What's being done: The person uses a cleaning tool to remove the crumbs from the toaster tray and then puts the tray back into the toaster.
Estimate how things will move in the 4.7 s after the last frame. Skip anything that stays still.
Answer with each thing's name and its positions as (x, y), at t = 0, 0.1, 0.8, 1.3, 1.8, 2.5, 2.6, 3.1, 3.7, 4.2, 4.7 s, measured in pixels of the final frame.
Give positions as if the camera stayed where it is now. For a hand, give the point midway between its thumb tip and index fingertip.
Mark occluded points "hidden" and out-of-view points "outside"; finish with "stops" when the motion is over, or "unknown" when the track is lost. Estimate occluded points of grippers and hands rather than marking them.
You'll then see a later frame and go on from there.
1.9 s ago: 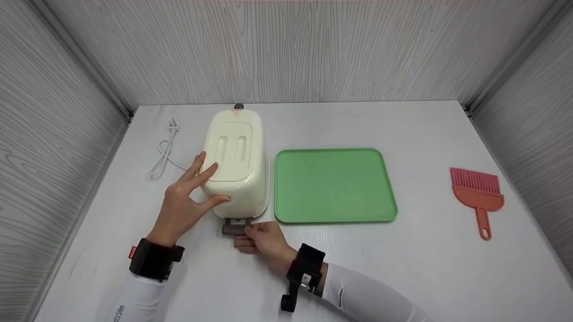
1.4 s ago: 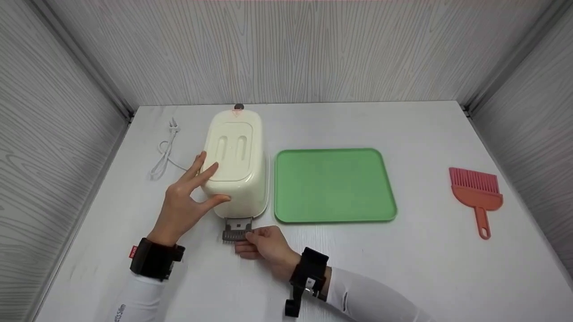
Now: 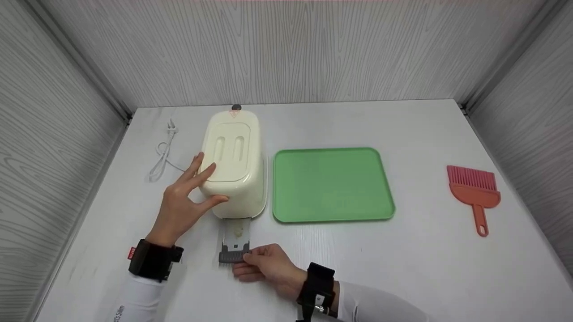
metal crumb tray with gray handle: (235, 238) (235, 240) (235, 244) (235, 248) (235, 252) (236, 258) (237, 259) (240, 260) (252, 258) (264, 255) (278, 246)
right hand: (237, 255) (237, 257) (237, 267) (237, 274) (237, 281) (240, 290) (241, 291) (248, 295) (260, 290) (273, 288) (285, 278)

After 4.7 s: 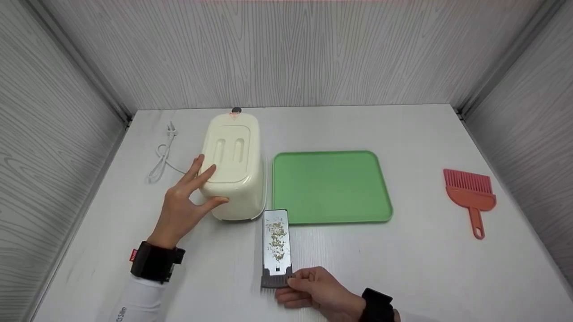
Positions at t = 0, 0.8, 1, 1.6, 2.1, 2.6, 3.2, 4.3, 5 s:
metal crumb tray with gray handle: (277, 248) (303, 227) (312, 219) (328, 208) (329, 201) (327, 192) (321, 188) (314, 187) (313, 188)
left hand: (217, 179) (218, 178) (219, 178) (225, 199) (272, 212) (294, 204) (308, 205) (302, 204) (302, 205)
right hand: (284, 280) (308, 257) (315, 249) (330, 236) (333, 228) (330, 218) (325, 214) (363, 199) (444, 180)

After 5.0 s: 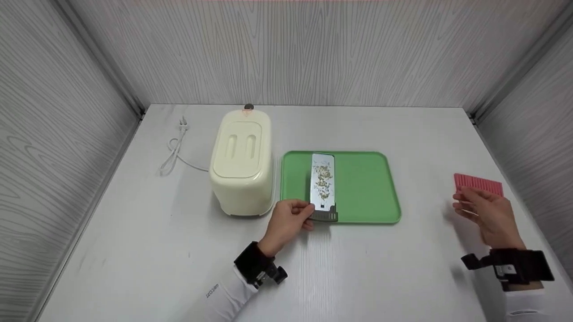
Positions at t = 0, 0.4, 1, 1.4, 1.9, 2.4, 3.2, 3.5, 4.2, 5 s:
orange hand brush with pink bristles: (478, 187) (478, 187) (480, 200) (480, 199) (481, 194) (478, 188) (462, 172) (442, 161) (400, 153) (365, 158)
right hand: (454, 184) (478, 191) (483, 216) (478, 218) (483, 213) (482, 201) (471, 184) (454, 175) (412, 164) (385, 164)

